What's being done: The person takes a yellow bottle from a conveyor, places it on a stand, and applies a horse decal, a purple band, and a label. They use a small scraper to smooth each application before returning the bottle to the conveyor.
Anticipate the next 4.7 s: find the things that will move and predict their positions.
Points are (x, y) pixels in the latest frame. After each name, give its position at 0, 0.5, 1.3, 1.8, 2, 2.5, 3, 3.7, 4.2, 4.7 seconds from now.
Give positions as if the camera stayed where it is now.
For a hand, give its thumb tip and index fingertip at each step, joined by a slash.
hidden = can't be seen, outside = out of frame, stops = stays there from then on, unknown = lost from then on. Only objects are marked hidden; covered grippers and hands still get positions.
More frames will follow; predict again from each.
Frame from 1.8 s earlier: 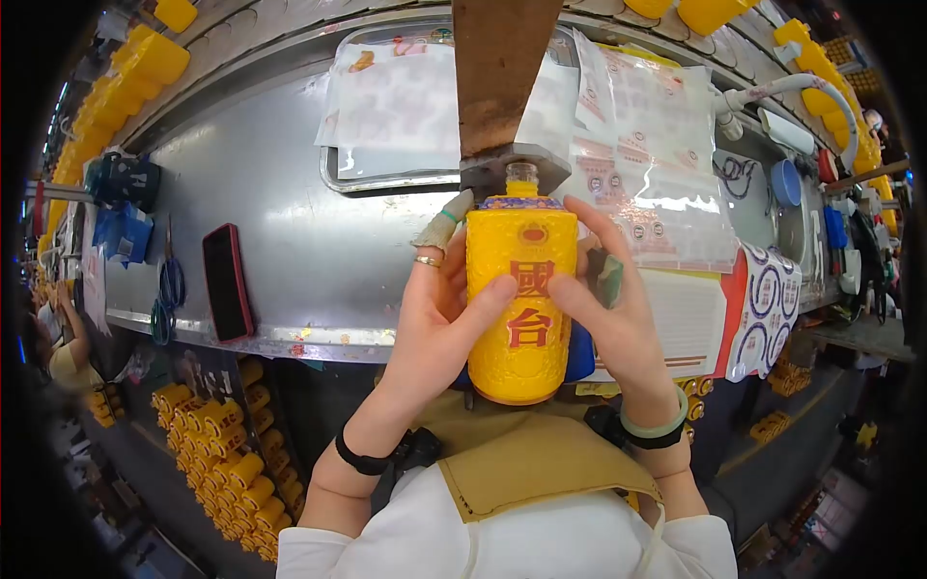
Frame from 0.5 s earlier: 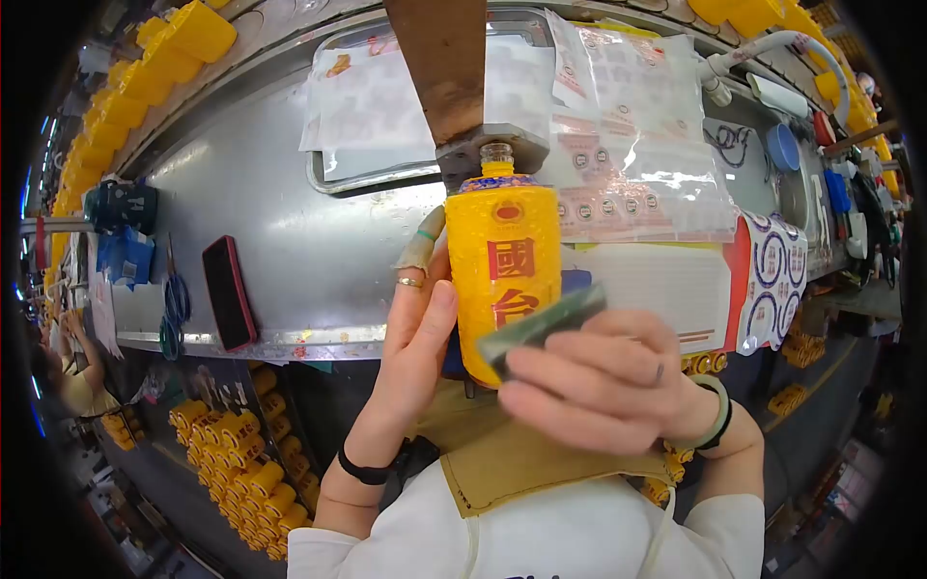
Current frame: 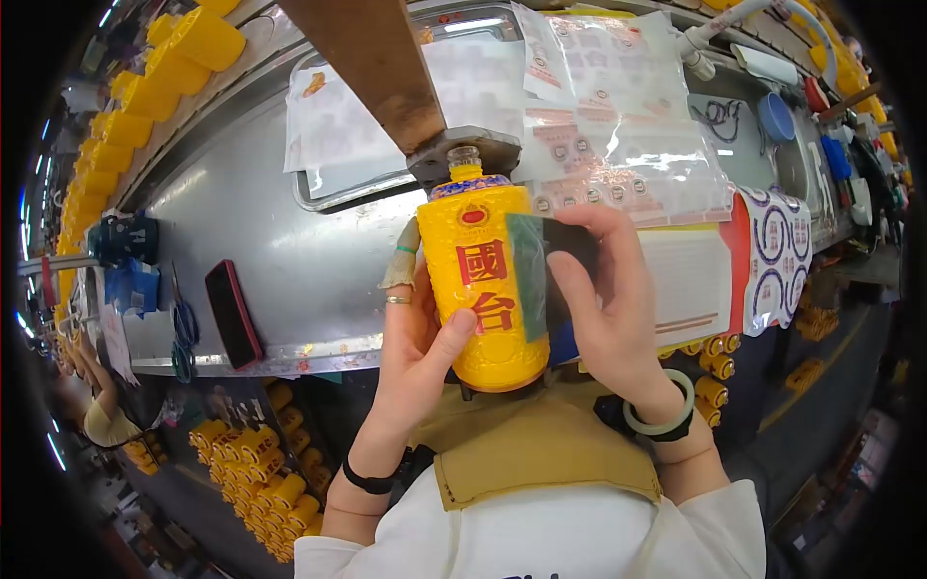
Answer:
small green and black scraper: (550, 272) (584, 262) (580, 275) (568, 245) (562, 245) (563, 241) (563, 237) (565, 237) (450, 210) (510, 166)
left hand: (472, 308)/(422, 223) (464, 309)/(418, 231) (472, 309)/(422, 223) (467, 267)/(413, 190) (470, 263)/(421, 188) (460, 250)/(424, 185) (459, 250)/(429, 183) (456, 244)/(423, 187) (501, 273)/(423, 194) (462, 295)/(414, 214)
right hand: (556, 258)/(565, 218) (562, 271)/(573, 229) (527, 312)/(538, 264) (503, 262)/(532, 238) (497, 255)/(528, 231) (501, 252)/(531, 232) (500, 246)/(531, 226) (502, 249)/(527, 221) (491, 230)/(411, 165) (545, 173)/(503, 145)

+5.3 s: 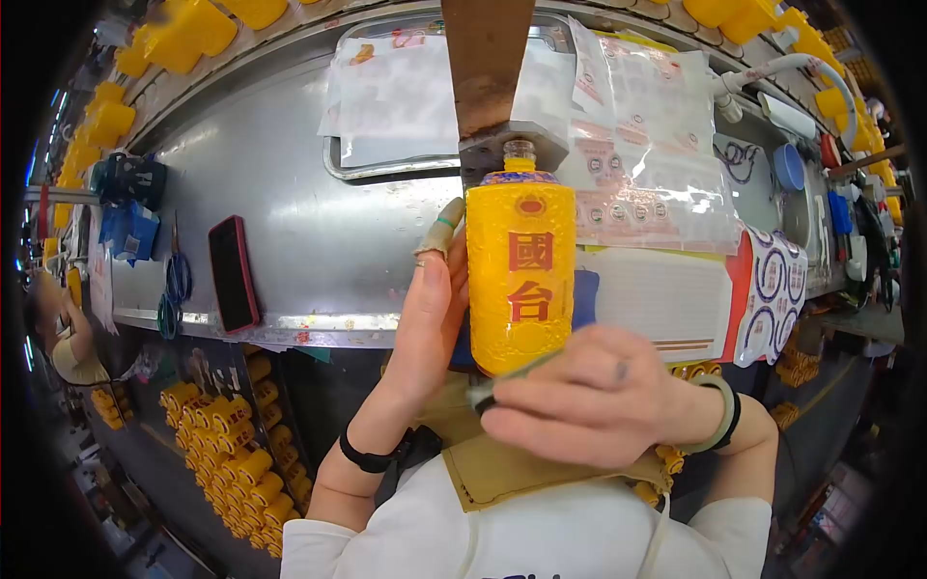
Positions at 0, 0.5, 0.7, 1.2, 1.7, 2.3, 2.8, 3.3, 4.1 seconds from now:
small green and black scraper: (514, 382) (582, 283) (623, 269) (628, 264) (612, 286) (610, 281) (619, 279) (601, 299) (582, 132)
left hand: (431, 246)/(462, 207) (510, 296)/(477, 211) (510, 295)/(479, 217) (550, 380)/(547, 303) (541, 383)/(546, 332) (540, 283)/(477, 171) (552, 267)/(493, 167) (453, 234)/(428, 169) (437, 289)/(423, 207)
right hand: (537, 421)/(511, 418) (586, 274)/(602, 235) (624, 264)/(634, 236) (630, 270)/(641, 238) (621, 283)/(621, 269) (615, 280)/(615, 247) (621, 284)/(632, 246) (610, 294)/(615, 282) (596, 155)/(573, 109)

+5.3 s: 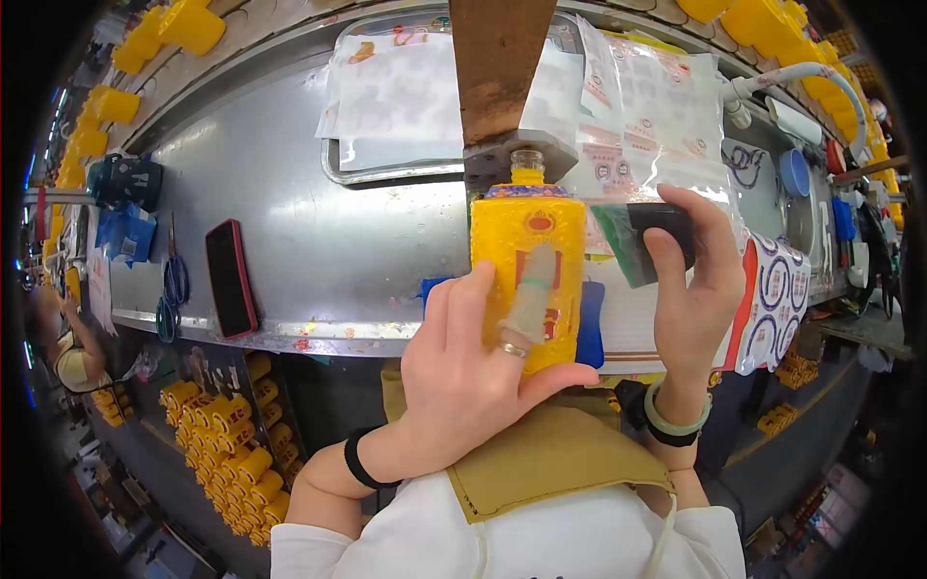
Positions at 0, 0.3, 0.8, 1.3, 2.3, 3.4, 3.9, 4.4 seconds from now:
small green and black scraper: (642, 239) (646, 214) (617, 239) (608, 258) (515, 334) (671, 312) (603, 303) (600, 189)
left hand: (577, 375)/(529, 272) (575, 368)/(507, 270) (520, 254)/(482, 189) (520, 257)/(481, 187) (395, 238)/(427, 196) (548, 432)/(549, 291) (553, 418)/(550, 347) (509, 440)/(488, 340)
right hand: (646, 229)/(664, 194) (648, 201)/(655, 153) (626, 225)/(622, 179) (553, 269)/(585, 238) (520, 389)/(470, 381) (666, 322)/(710, 276) (617, 298)/(619, 284) (618, 236)/(610, 204)

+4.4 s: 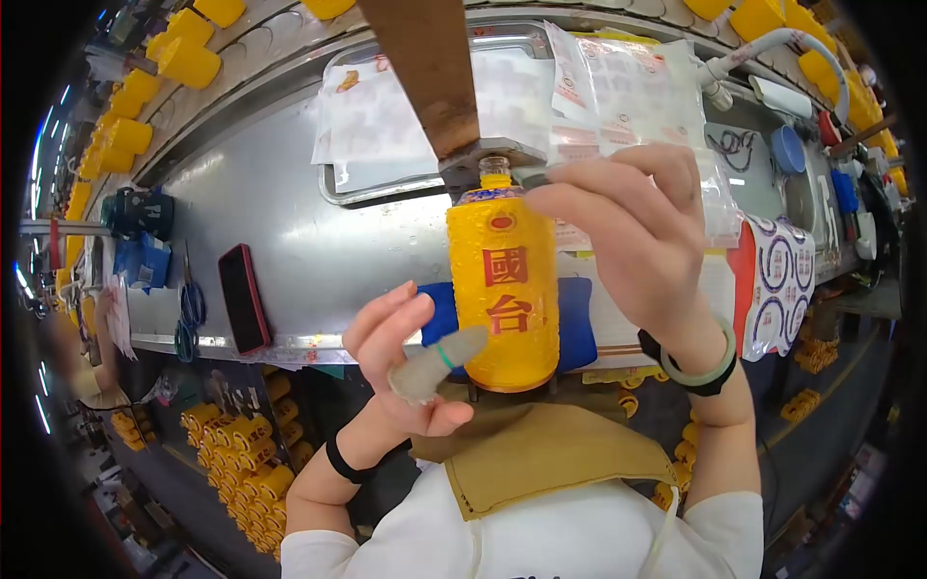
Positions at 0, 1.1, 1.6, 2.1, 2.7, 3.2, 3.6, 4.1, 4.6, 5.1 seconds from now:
small green and black scraper: (547, 182) (632, 194) (578, 247) (574, 250) (574, 250) (578, 245) (576, 243) (575, 253) (576, 256) (490, 361)
left hand: (489, 428)/(466, 334) (533, 367)/(490, 288) (488, 285)/(443, 213) (492, 267)/(477, 229) (492, 260)/(475, 225) (472, 246)/(454, 186) (470, 251)/(451, 197) (522, 335)/(505, 268) (518, 326)/(501, 265) (384, 285)/(401, 245)
right hand: (574, 225)/(554, 194) (631, 188)/(641, 153) (570, 241)/(574, 199) (520, 263)/(554, 228) (519, 262)/(553, 229) (521, 257)/(551, 222) (518, 256)/(549, 219) (561, 232)/(555, 222) (578, 222)/(555, 218) (508, 388)/(465, 379)

